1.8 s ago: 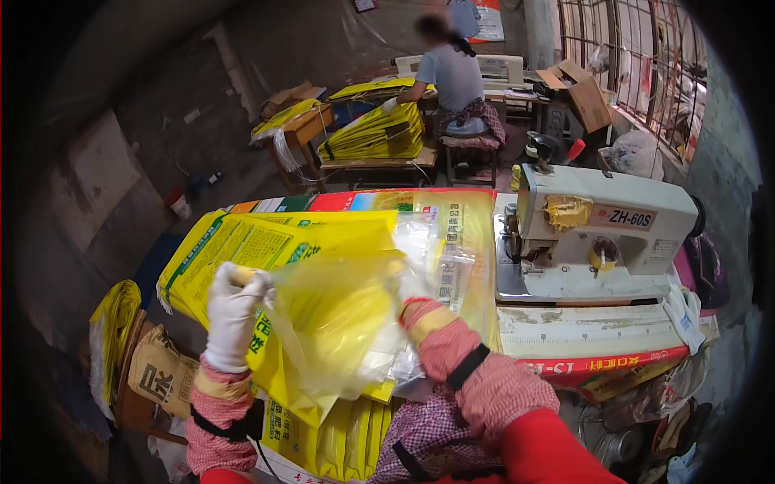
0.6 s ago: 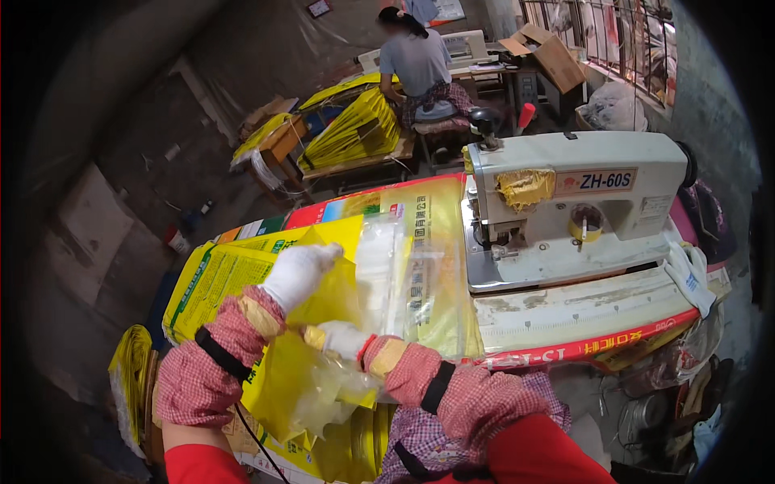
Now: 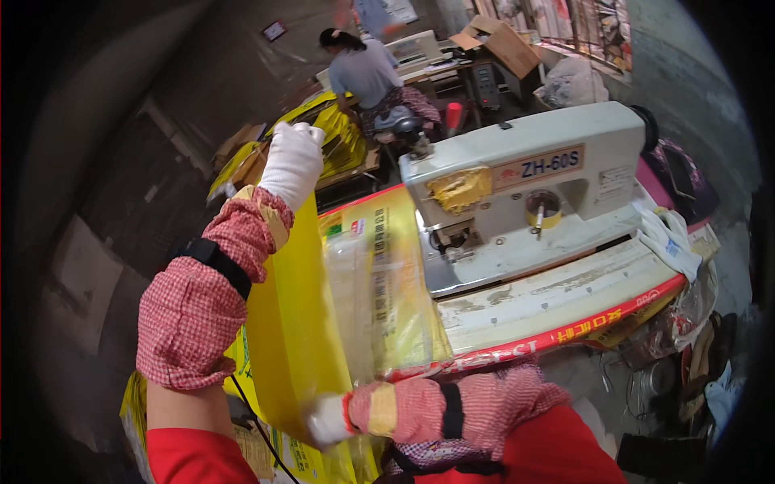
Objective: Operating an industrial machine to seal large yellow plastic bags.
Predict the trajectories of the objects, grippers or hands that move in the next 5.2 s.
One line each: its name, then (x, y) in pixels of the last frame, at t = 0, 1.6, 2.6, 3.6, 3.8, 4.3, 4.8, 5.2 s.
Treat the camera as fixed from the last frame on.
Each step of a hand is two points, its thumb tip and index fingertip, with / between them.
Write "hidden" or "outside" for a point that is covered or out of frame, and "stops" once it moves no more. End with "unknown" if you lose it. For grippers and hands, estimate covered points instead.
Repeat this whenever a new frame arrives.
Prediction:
yellow printed plastic bag with clear liner: (279, 315) (352, 372) (351, 365) (348, 301) (364, 314) (392, 250) (377, 262) (361, 278)
left hand: (310, 151)/(309, 146) (398, 239)/(400, 235) (413, 245)/(419, 238) (386, 210)/(393, 197) (411, 252)/(409, 241) (463, 365)/(486, 313) (404, 381)/(380, 358) (398, 418)/(391, 408)
right hand: (321, 435)/(321, 428) (439, 359)/(436, 348) (474, 376)/(480, 340) (441, 297)/(445, 291) (447, 287)/(447, 283) (440, 290)/(439, 284) (435, 295)/(431, 289) (422, 296)/(422, 287)

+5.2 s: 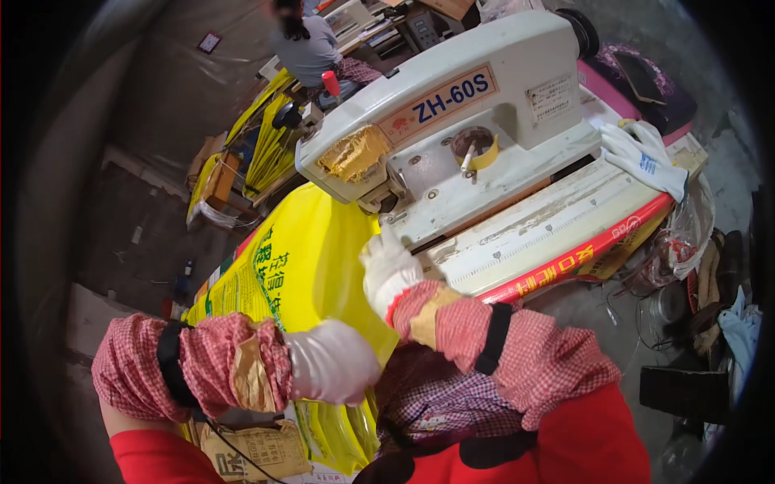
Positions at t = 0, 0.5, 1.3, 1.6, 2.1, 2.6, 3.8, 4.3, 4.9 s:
yellow printed plastic bag with clear liner: (297, 266) (284, 283) (281, 246) (288, 264) (286, 254) (286, 261) (300, 293) (287, 240) (256, 246)
left hand: (353, 398)/(347, 388) (363, 396)/(359, 390) (322, 334)/(313, 326) (335, 368)/(329, 364) (366, 366)/(357, 358) (364, 358)/(351, 351) (327, 311)/(324, 294) (381, 309)/(380, 303) (292, 298)/(294, 304)
right hand: (370, 268)/(371, 259) (390, 240)/(397, 229) (384, 272)/(388, 272) (381, 266)/(385, 267) (408, 236)/(409, 242) (380, 255)/(372, 247) (369, 283)/(365, 280) (386, 257)/(391, 255) (351, 269)/(341, 234)

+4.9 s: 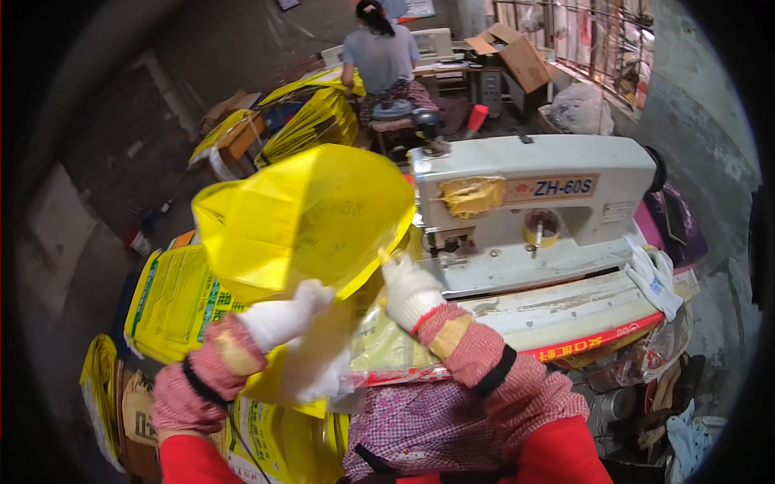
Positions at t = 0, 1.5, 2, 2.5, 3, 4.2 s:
yellow printed plastic bag with clear liner: (297, 230) (271, 288) (260, 269) (267, 304) (263, 350) (257, 339)
left hand: (321, 302)/(318, 308) (201, 350)/(198, 329) (168, 252)/(169, 240) (210, 365)/(210, 347) (207, 317)/(209, 307) (366, 316)/(365, 300)
right hand: (385, 293)/(387, 254) (426, 305)/(424, 289) (405, 330)/(400, 311) (412, 342)/(401, 334) (399, 306)/(401, 293) (362, 385)/(358, 369)

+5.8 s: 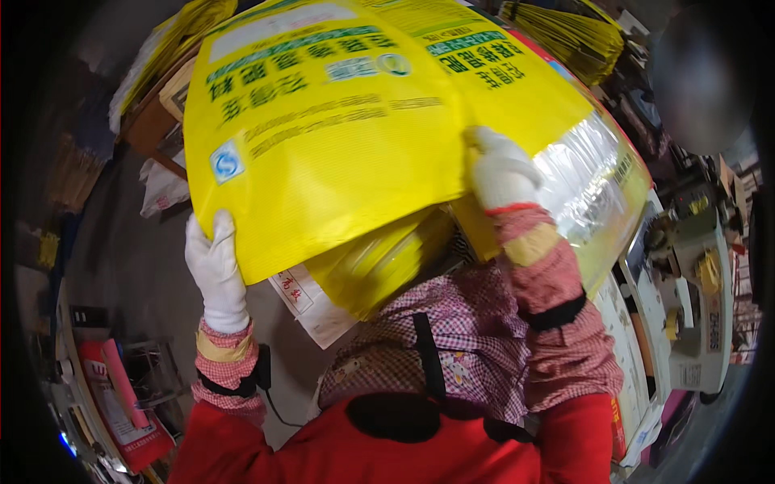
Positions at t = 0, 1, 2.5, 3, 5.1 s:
yellow printed plastic bag with clear liner: (315, 85) (327, 198) (333, 257) stops
yellow printed plastic bag with clear liner: (484, 67) (484, 67) (491, 69) (473, 54) (477, 72)
left hand: (229, 215)/(229, 199) (311, 273)/(317, 281) (515, 184)/(508, 182) (526, 179)/(531, 168) (485, 224)/(478, 206)
right hand: (482, 153)/(478, 147) (415, 238)/(413, 229) (663, 455)/(639, 462) (590, 206)/(580, 205) (547, 140)/(555, 131)

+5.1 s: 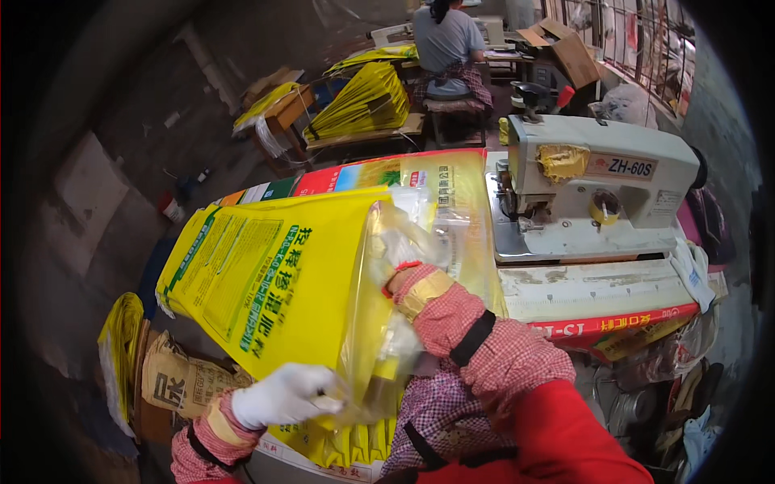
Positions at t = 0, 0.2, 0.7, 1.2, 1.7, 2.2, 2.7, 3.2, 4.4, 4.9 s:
yellow printed plastic bag with clear liner: (285, 278) (279, 307) (308, 301) (300, 313) (296, 310) (345, 257) (430, 284) (422, 289) (420, 314) (418, 318)
left hand: (325, 390)/(316, 384) (357, 308)/(348, 280) (394, 267)/(392, 268) (364, 238)/(368, 233) (359, 249)/(370, 238) (395, 110)/(391, 109) (476, 123)/(468, 121) (482, 133)/(471, 131) (490, 200)/(495, 201) (488, 203)/(490, 199)
right hand: (379, 244)/(380, 229) (347, 242)/(335, 229) (308, 344)/(302, 310) (325, 295)/(327, 287) (339, 340)/(328, 327) (299, 401)/(303, 390) (499, 333)/(495, 323) (503, 298)/(507, 285) (549, 326)/(538, 314) (545, 346)/(545, 321)

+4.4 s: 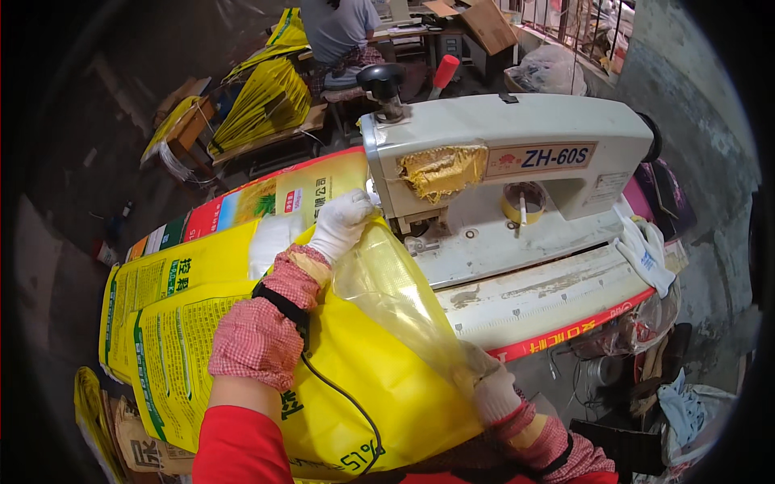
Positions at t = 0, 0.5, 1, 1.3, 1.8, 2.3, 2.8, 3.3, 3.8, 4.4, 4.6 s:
yellow printed plastic bag with clear liner: (309, 369) (308, 373) (306, 371) (273, 293) (284, 313) (319, 243) (293, 270) (288, 274) (269, 278) (263, 234) (292, 284)
left hand: (373, 212)/(379, 212) (372, 217)/(375, 211) (382, 238)/(374, 235) (357, 160)/(356, 153) (416, 301)/(430, 276) (417, 356)/(440, 350) (360, 440)/(321, 415) (378, 441)/(366, 432) (378, 380)/(364, 375) (285, 376)/(273, 361) (378, 449)/(367, 435)
right hand: (461, 361)/(448, 344) (461, 380)/(458, 351) (460, 396)/(465, 381) (402, 294)/(411, 280) (401, 274)/(397, 270) (397, 274)/(392, 268) (387, 276)/(387, 270) (373, 372)/(366, 357) (393, 312)/(401, 294) (381, 323)/(387, 306) (385, 336)/(380, 320)

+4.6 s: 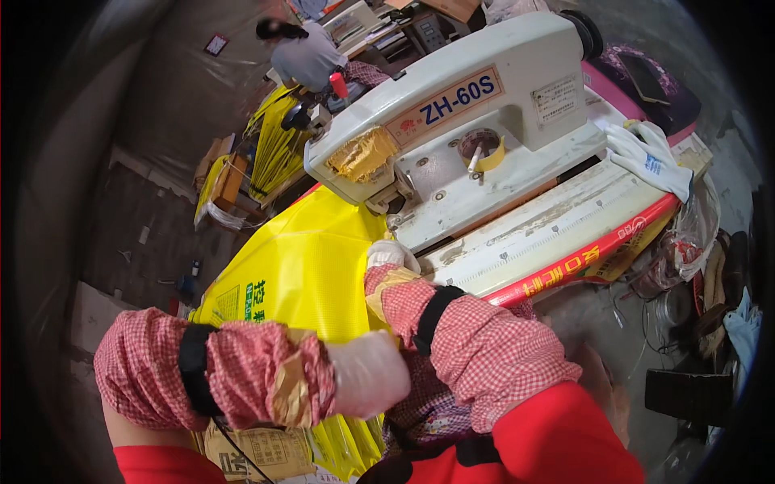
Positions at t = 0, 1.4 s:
right hand: (391, 309)/(386, 297) (413, 261)/(401, 270)

